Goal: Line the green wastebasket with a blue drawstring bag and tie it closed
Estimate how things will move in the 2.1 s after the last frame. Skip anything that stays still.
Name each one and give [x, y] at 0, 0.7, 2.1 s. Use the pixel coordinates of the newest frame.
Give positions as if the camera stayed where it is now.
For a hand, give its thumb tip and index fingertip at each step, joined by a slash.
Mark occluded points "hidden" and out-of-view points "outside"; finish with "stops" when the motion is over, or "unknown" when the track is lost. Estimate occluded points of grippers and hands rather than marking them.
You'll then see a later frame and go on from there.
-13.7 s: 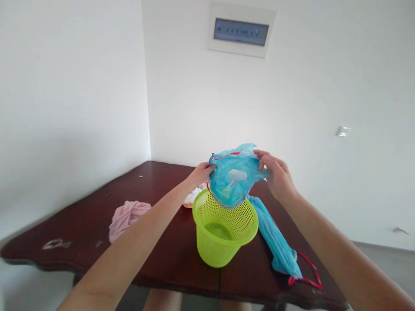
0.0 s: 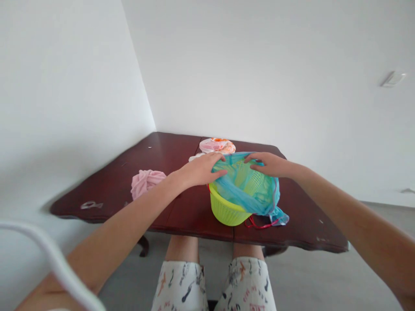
left hand: [224, 171]/[225, 163] [221, 167]/[223, 161] [203, 182]/[215, 183]
right hand: [250, 166]/[243, 164] [250, 159]/[248, 161] [278, 199]/[269, 195]

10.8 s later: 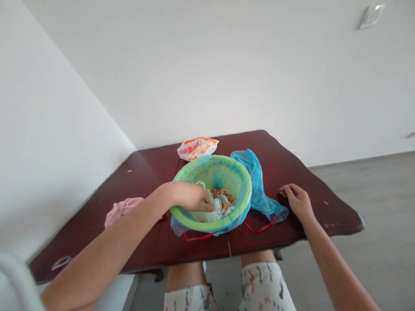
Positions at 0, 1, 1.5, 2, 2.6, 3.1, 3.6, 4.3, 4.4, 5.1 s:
blue drawstring bag: [214, 192] [216, 195] [205, 201] [207, 195] [209, 207] [208, 208] [208, 204] [207, 200] [206, 200] [209, 203]
green wastebasket: [213, 195] [215, 198] [205, 203] [207, 205] [209, 211] [210, 212] [209, 210] [209, 205] stops
small white plastic bag of trash: [215, 205] [192, 211] stops
left hand: [215, 209]/[210, 213] [182, 222]/[189, 222] [160, 213]/[165, 213] [149, 216]/[151, 203] [179, 237]/[181, 223] [175, 235]/[176, 233] [168, 221]/[172, 224] [172, 215]/[173, 217] [170, 214]/[171, 216] [194, 247]/[199, 233]

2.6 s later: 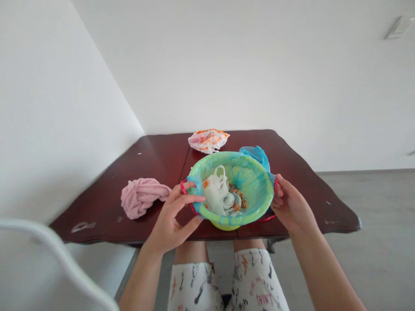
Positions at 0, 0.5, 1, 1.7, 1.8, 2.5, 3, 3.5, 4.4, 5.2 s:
green wastebasket: [230, 193] [230, 193] [229, 191] [229, 188] [228, 187] [231, 188] [234, 188] [233, 187] [236, 186] [230, 188]
left hand: [200, 212]/[202, 200] [198, 209]/[199, 207] [193, 196]/[194, 200] [195, 192]/[196, 194] [193, 191]/[194, 193] [217, 220]/[223, 209] [224, 216]/[234, 206] [232, 221]/[247, 212] [235, 217]/[225, 218] [184, 183]/[189, 183]
right hand: [275, 176]/[278, 190] [270, 204]/[269, 195] [273, 203]/[270, 201] [270, 202]/[266, 201] [267, 206]/[262, 205] [270, 210]/[264, 212] [280, 205]/[276, 208] [272, 212]/[268, 218] [267, 205]/[266, 208] [286, 190]/[279, 186]

